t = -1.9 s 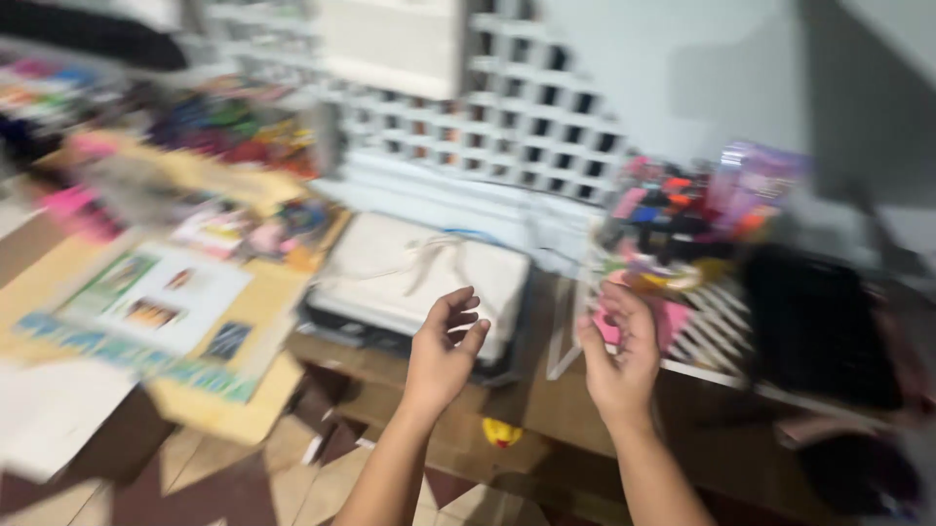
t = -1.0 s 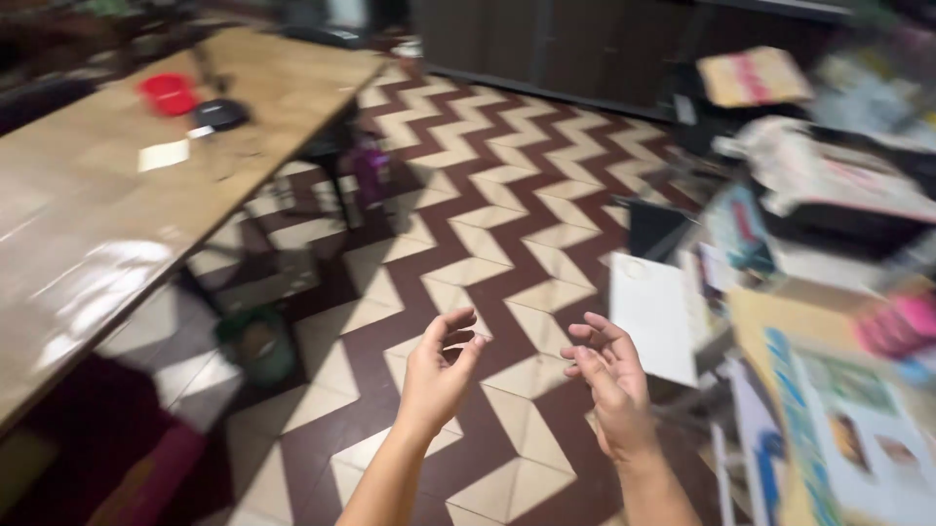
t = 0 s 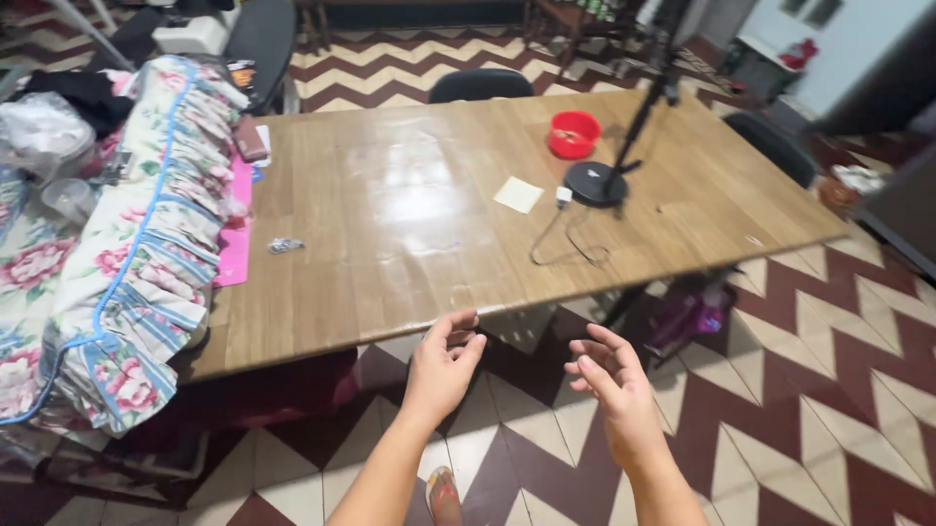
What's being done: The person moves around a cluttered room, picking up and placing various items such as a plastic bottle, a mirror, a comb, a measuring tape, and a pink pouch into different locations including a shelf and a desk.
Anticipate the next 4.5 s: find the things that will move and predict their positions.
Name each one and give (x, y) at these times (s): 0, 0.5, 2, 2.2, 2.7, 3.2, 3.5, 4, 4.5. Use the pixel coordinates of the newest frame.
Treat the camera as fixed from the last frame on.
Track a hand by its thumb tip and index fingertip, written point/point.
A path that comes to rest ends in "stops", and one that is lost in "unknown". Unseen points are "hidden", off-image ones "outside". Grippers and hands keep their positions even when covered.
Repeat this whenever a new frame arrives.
small black-and-silver keychain: (285, 245) (285, 245) (308, 191) (316, 197) (319, 189) (329, 198) (337, 199) (179, 319) outside
small blue card: (257, 172) (257, 172) (257, 172) (256, 179) (264, 182) (318, 217) (294, 222) (140, 379) hidden
left hand: (479, 339)/(477, 317) (373, 277)/(361, 265) (299, 209)/(279, 201) (310, 211)/(293, 202) (318, 215)/(301, 203) (334, 251)/(314, 226) (312, 241)/(314, 242) (189, 375)/(185, 371) outside
right hand: (585, 361)/(590, 330) (430, 267)/(431, 244) (317, 204)/(320, 202) (327, 210)/(330, 208) (332, 203)/(335, 203) (341, 215)/(344, 210) (346, 214)/(353, 204) (170, 347)/(169, 328) outside

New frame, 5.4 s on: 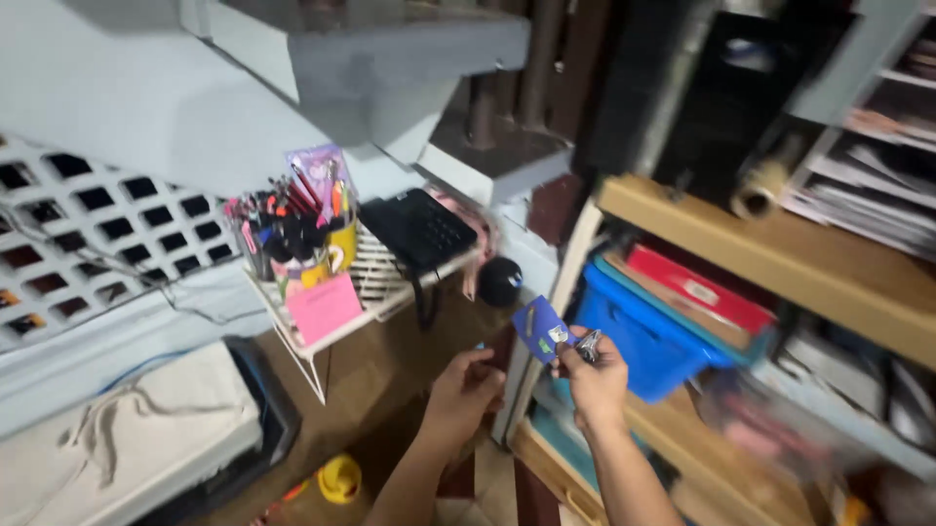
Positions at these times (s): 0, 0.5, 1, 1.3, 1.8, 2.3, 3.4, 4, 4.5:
small black-and-silver keychain: (588, 346) (556, 243) hidden hidden hidden hidden outside outside outside
small blue card: (543, 329) (525, 232) hidden hidden hidden (455, 209) hidden hidden hidden
left hand: (500, 370)/(495, 351) (493, 262)/(483, 251) (481, 250)/(468, 232) (476, 246)/(462, 226) (475, 256)/(462, 233) (475, 247)/(463, 230) outside outside outside
right hand: (565, 345)/(573, 328) (543, 244)/(549, 240) (507, 216)/(514, 218) (503, 223)/(508, 225) (503, 221)/(506, 224) (489, 230)/(493, 242) outside outside outside

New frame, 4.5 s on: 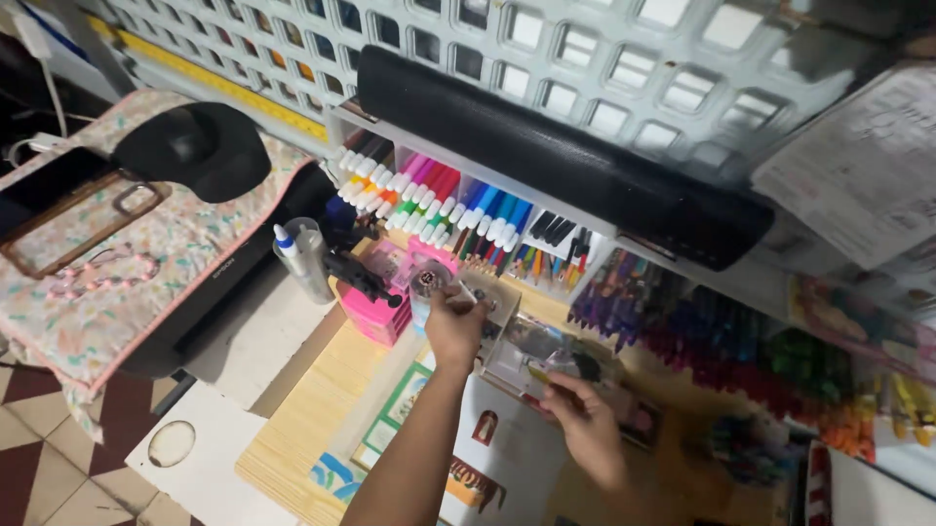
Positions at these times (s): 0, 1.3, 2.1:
left hand: (486, 305)/(460, 299) outside unknown
right hand: (547, 393)/(548, 376) outside unknown

